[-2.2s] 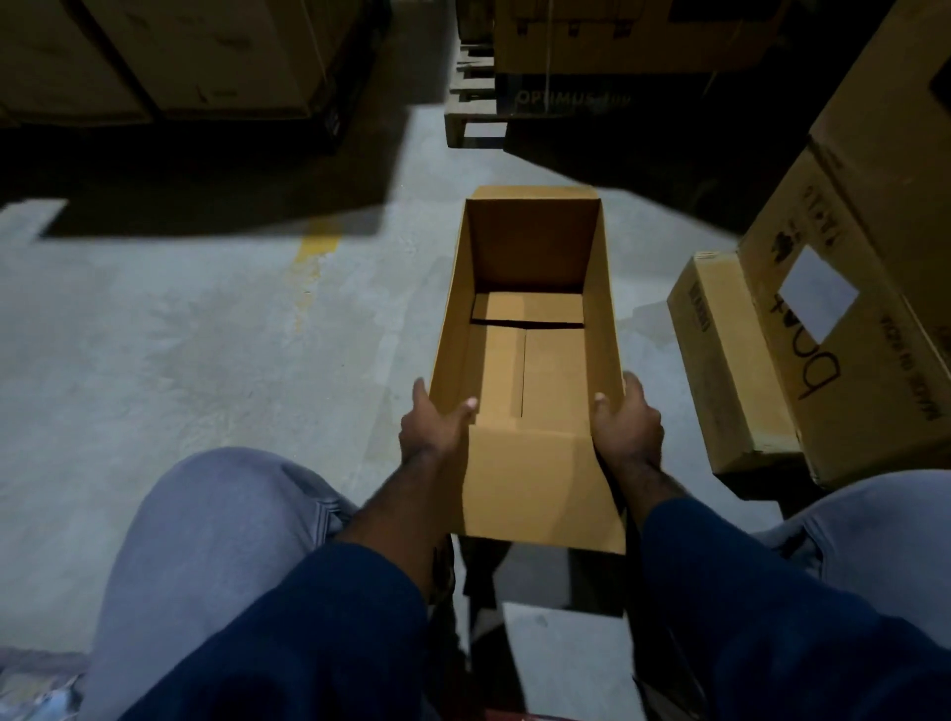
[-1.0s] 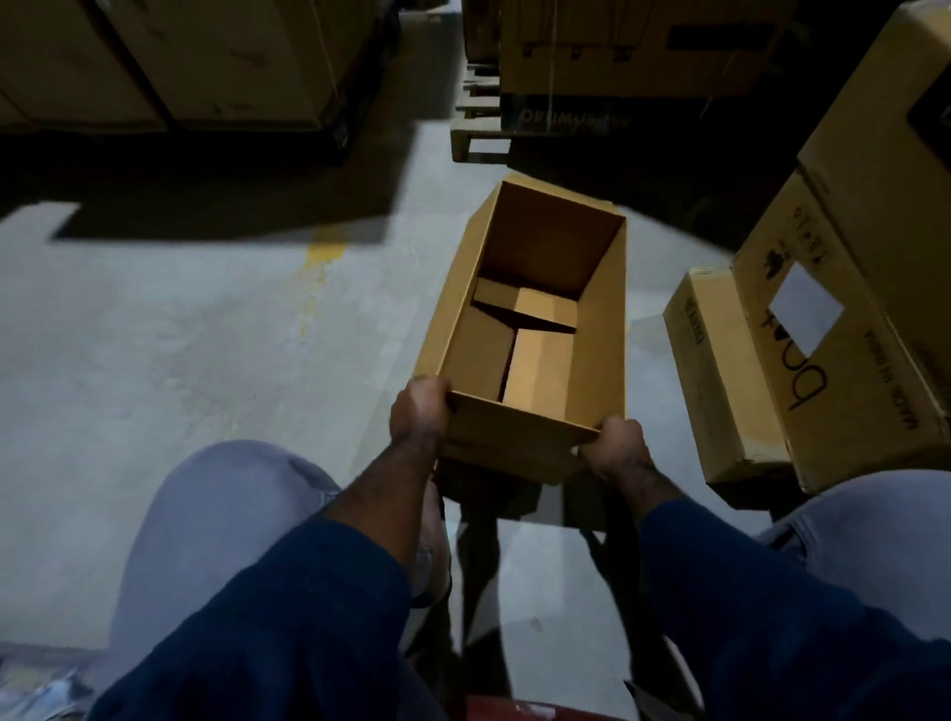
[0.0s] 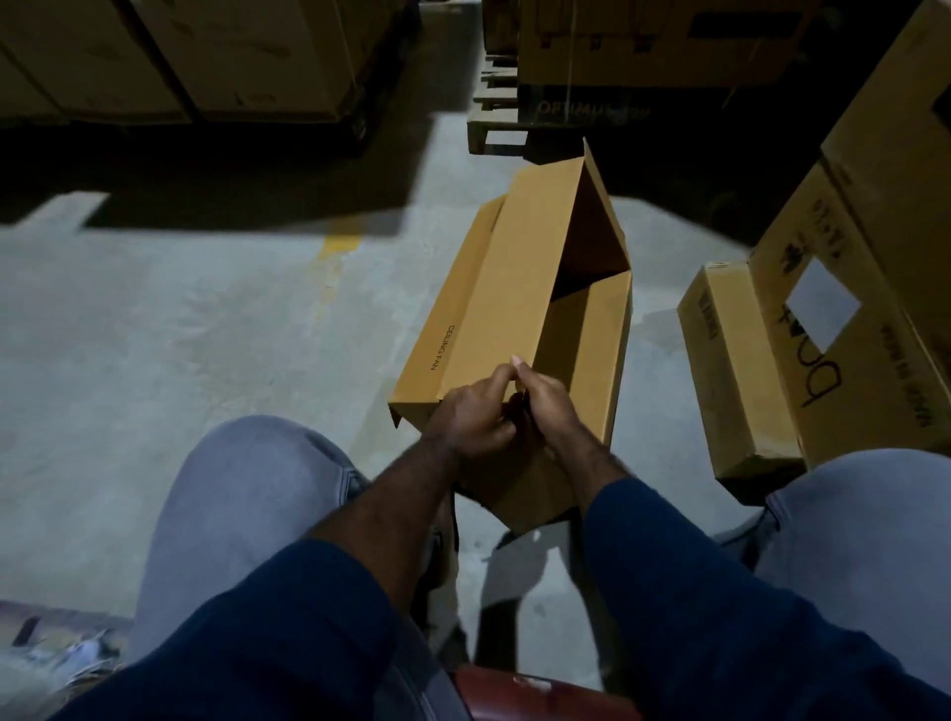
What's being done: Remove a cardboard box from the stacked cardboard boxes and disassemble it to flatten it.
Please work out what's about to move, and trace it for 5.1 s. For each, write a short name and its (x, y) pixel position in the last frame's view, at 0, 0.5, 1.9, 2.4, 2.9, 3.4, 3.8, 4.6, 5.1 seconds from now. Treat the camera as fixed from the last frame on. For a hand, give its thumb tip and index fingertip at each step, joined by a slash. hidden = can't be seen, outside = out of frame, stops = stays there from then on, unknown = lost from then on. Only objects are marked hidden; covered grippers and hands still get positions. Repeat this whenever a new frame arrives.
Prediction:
long brown cardboard box: (520, 327) (533, 334) (508, 311) (528, 327) (561, 351) (556, 369) (543, 361) (558, 357) (555, 355)
left hand: (512, 418)/(514, 366) (434, 374)/(442, 403) (511, 355)/(490, 329) (560, 399)/(562, 379) (481, 375)/(450, 374) (489, 390)/(486, 430) (425, 429)/(416, 413) (483, 386)/(478, 383) (501, 368)/(482, 374)
right hand: (511, 362)/(499, 383) (555, 374)/(554, 398) unknown

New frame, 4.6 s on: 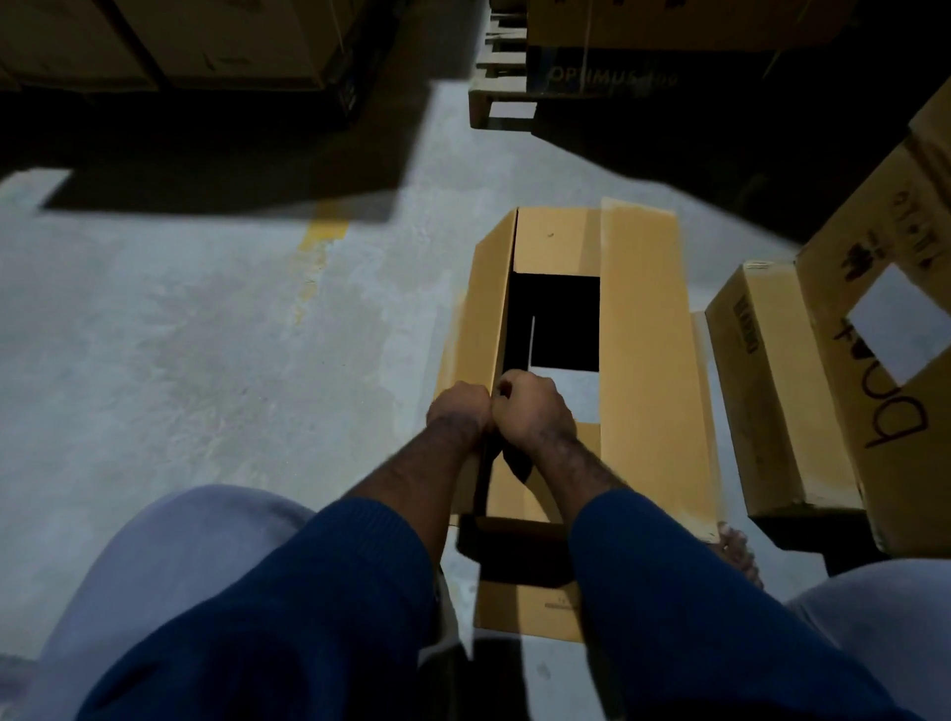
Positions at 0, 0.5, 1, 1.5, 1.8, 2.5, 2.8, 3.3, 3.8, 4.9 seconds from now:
long brown cardboard box: (572, 387) (569, 381) (563, 383) (567, 383) (558, 396) (588, 416) (611, 408) (594, 402) stops
left hand: (480, 419)/(475, 413) (503, 396)/(479, 403) (506, 342)/(500, 348) (505, 353)/(484, 355) (504, 383)/(488, 378) (557, 507)/(542, 469) (588, 489)/(573, 450) (582, 478)/(568, 448) (557, 436)/(540, 408) (504, 353)/(493, 309)
right hand: (505, 397)/(501, 397) (485, 351)/(507, 373) (497, 312)/(511, 323) (496, 308)/(509, 337) (506, 372)/(522, 365) (616, 458)/(663, 404) (688, 473)/(734, 449) (703, 450)/(728, 455) (695, 441)/(709, 451) (673, 308)/(690, 317)

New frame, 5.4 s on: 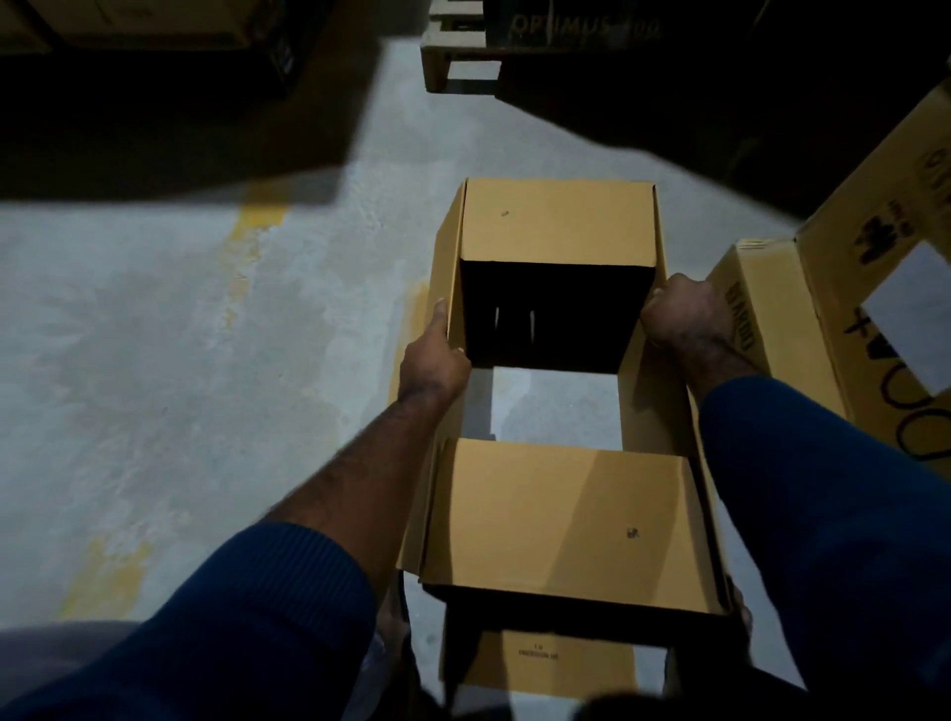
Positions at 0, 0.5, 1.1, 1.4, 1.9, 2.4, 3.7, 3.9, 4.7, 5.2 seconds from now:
long brown cardboard box: (557, 424) (553, 438) (527, 504) (528, 535) (544, 595) (534, 515) (541, 500) (543, 503) (545, 491) (549, 439)
left hand: (457, 351)/(435, 295) (445, 443)/(422, 460) (440, 493)/(400, 462) (468, 597)/(442, 549) (417, 717)/(401, 677) (444, 680)/(447, 672) (449, 706)/(431, 596) (444, 698)/(428, 616) (482, 370)/(486, 318) (512, 262)/(528, 215)
right hand: (657, 293)/(668, 305) (676, 457)/(687, 458) (643, 491)/(681, 491) (595, 580)/(614, 521) outside (563, 705)/(555, 693) (643, 653)/(662, 672) (650, 663)/(651, 649) (611, 375)/(613, 330) (596, 266)/(595, 244)

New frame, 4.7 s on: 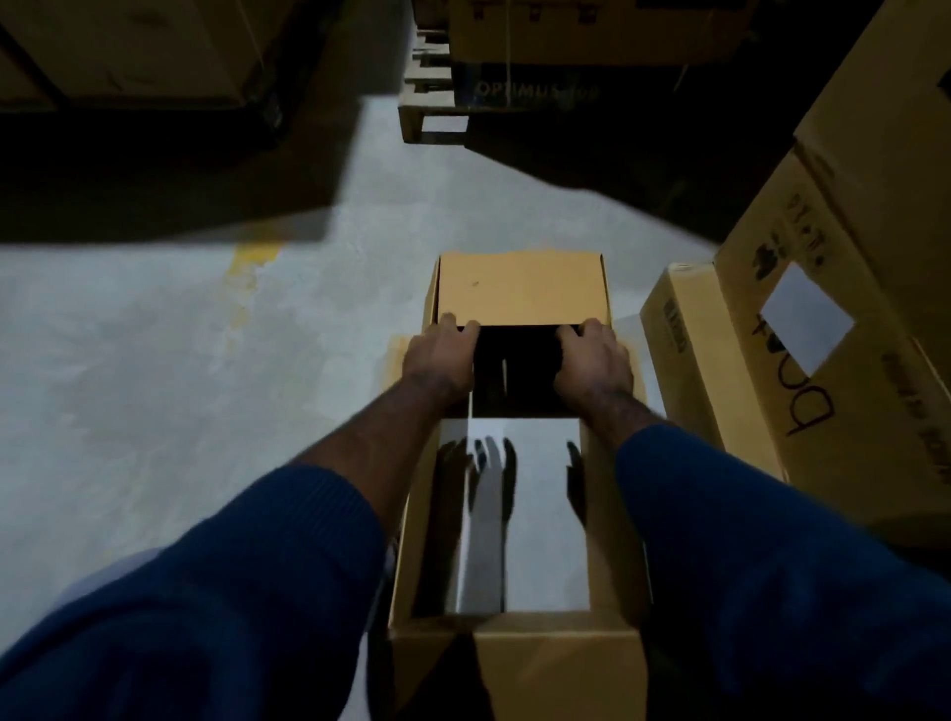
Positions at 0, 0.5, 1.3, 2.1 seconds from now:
long brown cardboard box: (520, 468) (522, 428) (522, 420) (515, 422)
left hand: (465, 373)/(467, 331) (485, 286)/(497, 249) (481, 274)/(480, 258) (453, 265)/(456, 254)
right hand: (567, 372)/(567, 337) (552, 288)/(551, 270) (560, 259)/(555, 255) (588, 264)/(584, 248)

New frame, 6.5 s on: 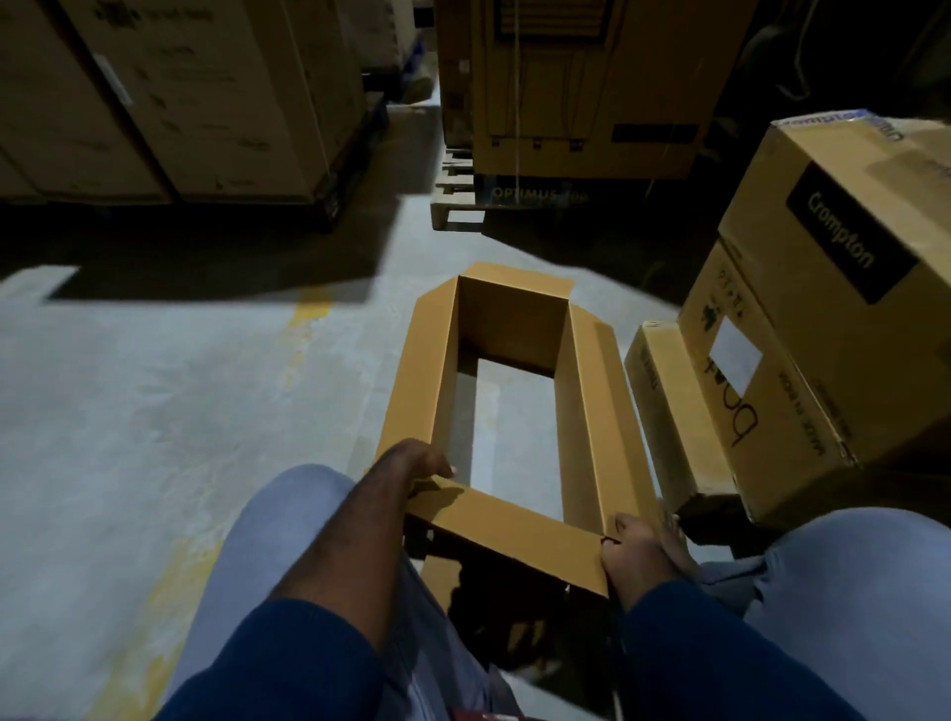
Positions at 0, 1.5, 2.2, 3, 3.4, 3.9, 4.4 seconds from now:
long brown cardboard box: (508, 431) (538, 416) (497, 401) (505, 356) (487, 328) (449, 363) (445, 354)
left hand: (455, 476)/(427, 484) (473, 358)/(459, 358) (522, 367)/(475, 347) (545, 458)/(533, 360) (463, 405)/(493, 346) (405, 406)/(438, 368) (452, 399)/(469, 381)
right hand: (617, 537)/(618, 526) (588, 449)/(609, 453) (534, 370)/(558, 357) (566, 339)/(574, 357) (524, 366)/(535, 359) (567, 376)/(563, 383) (504, 406)/(503, 394)

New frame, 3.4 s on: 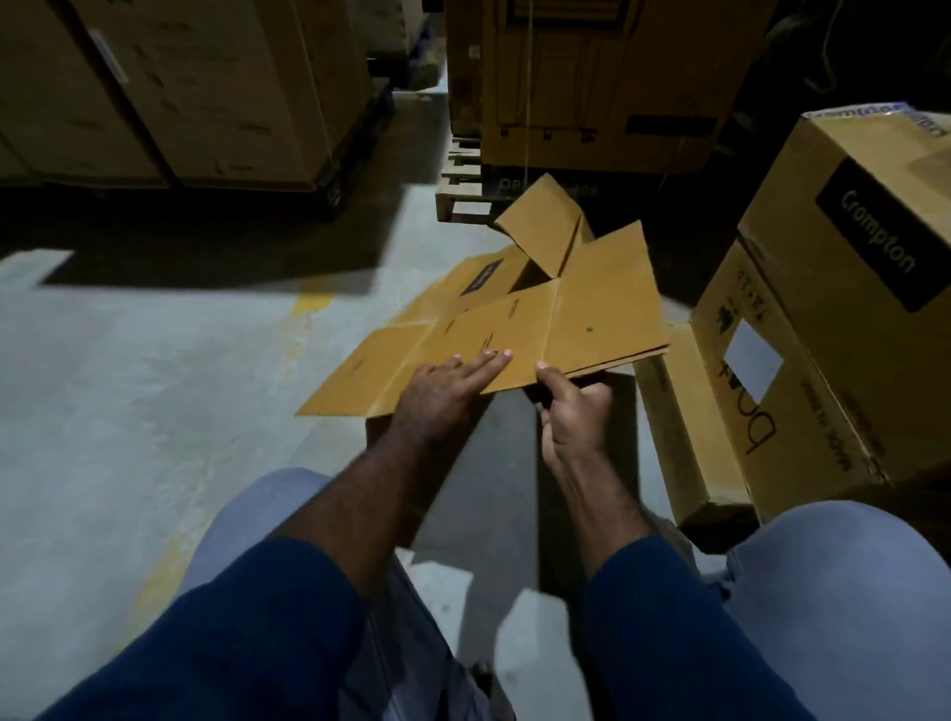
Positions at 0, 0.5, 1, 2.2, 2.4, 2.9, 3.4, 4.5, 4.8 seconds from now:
long brown cardboard box: (498, 327) (456, 363) (452, 354) (421, 327) (444, 322) (509, 347) (504, 365) (499, 383) (497, 378)
left hand: (469, 408)/(503, 347) (408, 407)/(444, 368) (458, 402)/(477, 383) (361, 357)/(368, 348) (369, 358)/(374, 344) (347, 394)/(387, 357) (333, 416)/(373, 372) (435, 360)/(443, 351) (420, 368)/(432, 357)
right hand: (536, 369)/(548, 362) (581, 380)/(576, 387) (513, 410)/(512, 398) (506, 309)/(503, 324) (520, 283)/(512, 313) (555, 321)/(563, 337) (543, 309)/(546, 337) (565, 348)/(549, 358) (600, 363)/(577, 367)

